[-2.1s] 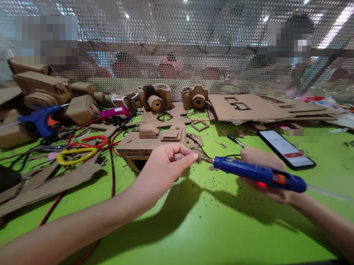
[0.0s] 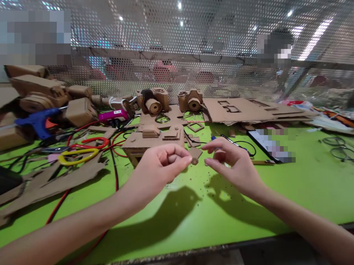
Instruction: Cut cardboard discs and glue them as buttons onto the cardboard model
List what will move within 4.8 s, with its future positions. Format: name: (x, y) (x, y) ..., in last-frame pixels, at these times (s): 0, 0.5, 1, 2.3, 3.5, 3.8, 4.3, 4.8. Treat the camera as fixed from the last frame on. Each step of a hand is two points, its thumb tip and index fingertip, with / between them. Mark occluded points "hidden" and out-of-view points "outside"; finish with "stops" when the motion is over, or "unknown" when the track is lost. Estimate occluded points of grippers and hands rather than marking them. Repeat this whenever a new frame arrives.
cardboard camera model with screen opening: (152, 145) (152, 145) (152, 145) (161, 148) (187, 164) (179, 170) (174, 175) (175, 176)
small cardboard disc: (194, 160) (194, 160) (200, 178) (204, 163) (221, 147) (218, 152) (211, 163) (213, 165)
left hand: (193, 158)/(189, 166) (194, 157)/(190, 166) (195, 186)/(197, 193) (175, 153)/(175, 127) (189, 142)/(176, 138) (193, 145)/(181, 138) (192, 151)/(182, 145) (193, 153)/(184, 146)
right hand: (202, 160)/(199, 154) (214, 148)/(213, 150) (206, 170)/(205, 169) (203, 161)/(206, 167) (219, 148)/(221, 154) (215, 154)/(218, 158) (208, 162)/(212, 166) (213, 163)/(217, 170)

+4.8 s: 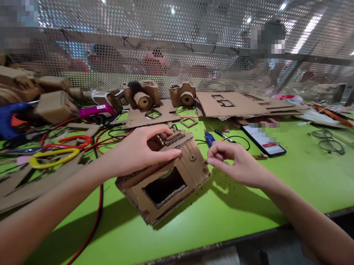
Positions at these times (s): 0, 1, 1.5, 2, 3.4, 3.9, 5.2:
cardboard camera model with screen opening: (164, 176) (199, 164) stops
small cardboard disc: (206, 162) (217, 139) (213, 143) (213, 145) hidden hidden hidden
left hand: (184, 151)/(174, 143) (192, 154)/(177, 142) (195, 160)/(177, 145) (196, 163)/(176, 150) stops
right hand: (205, 160)/(210, 168) (219, 137)/(219, 142) (216, 141)/(217, 146) (216, 143)/(218, 148) (212, 145)/(214, 135) (212, 145)/(214, 135) (214, 142)/(214, 135)

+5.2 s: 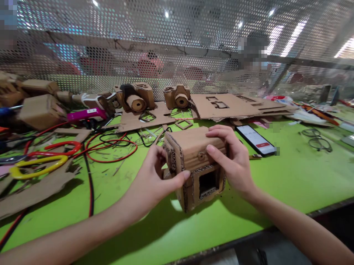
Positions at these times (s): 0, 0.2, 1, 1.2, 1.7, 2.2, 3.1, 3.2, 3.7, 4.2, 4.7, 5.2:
blue hot glue gun: hidden hidden hidden (207, 144) (207, 144) (207, 144) (211, 144) (211, 143) (235, 132) (221, 145) (217, 145) (218, 146)
cardboard camera model with screen opening: (196, 168) (196, 168) (196, 167) (183, 160) (137, 143) (135, 140) stops
small cardboard disc: hidden hidden (207, 149) (191, 129) hidden hidden hidden hidden hidden hidden hidden hidden
small cardboard disc: hidden hidden hidden hidden (196, 163) (196, 163) (193, 154) (191, 150) stops
left hand: (190, 170)/(171, 156) (190, 169)/(170, 156) (190, 166)/(171, 152) (170, 139)/(161, 136) (152, 135)/(149, 122) (180, 157)/(181, 162) (192, 153)/(194, 157) (189, 150)/(192, 153) (193, 150)/(192, 155) (189, 150)/(189, 155) (191, 152)/(189, 155) (192, 152)/(190, 156)
right hand: (207, 145)/(208, 138) (207, 145)/(208, 138) (210, 143)/(207, 132) (224, 126)/(220, 124) (204, 157)/(203, 161) (203, 160)/(202, 163) (218, 152)/(213, 147) (217, 150)/(212, 145) (226, 140)/(227, 138) (223, 149)/(219, 156) (214, 157)/(215, 162) (212, 162)/(215, 166)

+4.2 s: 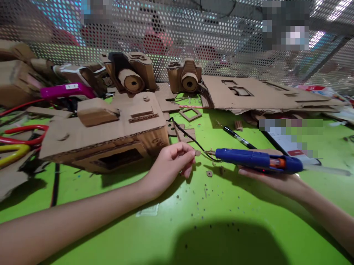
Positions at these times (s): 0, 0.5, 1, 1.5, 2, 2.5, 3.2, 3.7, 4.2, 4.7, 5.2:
blue hot glue gun: (257, 160) (254, 162) (254, 164) (253, 164) (253, 165) (252, 166) (252, 167) (264, 148) (240, 143) (233, 150) (261, 178)
small cardboard disc: (197, 153) (199, 156) (200, 157) (199, 157) (200, 156) (199, 157) (199, 157) (200, 157) (206, 191) (143, 176) (138, 167)
left hand: (196, 154)/(195, 161) (199, 157)/(196, 163) (200, 157)/(196, 163) (201, 157)/(197, 163) (201, 157)/(197, 163) (200, 158)/(195, 163) (199, 157)/(195, 163) (199, 155)/(195, 164) (197, 202)/(198, 200) (135, 185)/(137, 183) (136, 177)/(136, 175)
right hand: (248, 158)/(238, 166) (233, 171)/(232, 175) (230, 177)/(232, 180) (231, 174)/(235, 184) (230, 173)/(235, 182) (229, 172)/(235, 184) (231, 173)/(244, 183) (242, 152)/(243, 156) (237, 154)/(239, 136) (240, 154)/(235, 146) (148, 143)/(139, 91)

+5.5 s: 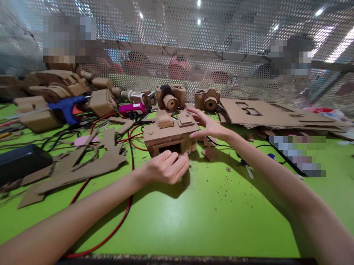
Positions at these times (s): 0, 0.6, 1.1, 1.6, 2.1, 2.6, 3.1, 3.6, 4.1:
cardboard camera model with screen opening: (171, 136) (174, 142) (174, 142) (174, 142) (174, 142) (174, 142) (191, 150) stops
small cardboard disc: (188, 153) (188, 151) (189, 150) (190, 150) (197, 152) (203, 153) (209, 154) hidden hidden
left hand: (187, 157)/(186, 158) (187, 158)/(187, 156) (189, 156)/(188, 155) (190, 156)/(187, 156) (191, 156)/(187, 156) (186, 157)/(189, 153) (180, 144)/(170, 126) (190, 154)/(185, 141) (189, 154)/(187, 141)
right hand: (189, 138)/(184, 109) (188, 137)/(189, 118) (188, 137)/(190, 118) (188, 138)/(189, 118) (187, 139)/(190, 118) (187, 138)/(189, 118) (206, 141)/(204, 121) (208, 156)/(212, 121) (208, 156)/(211, 123)

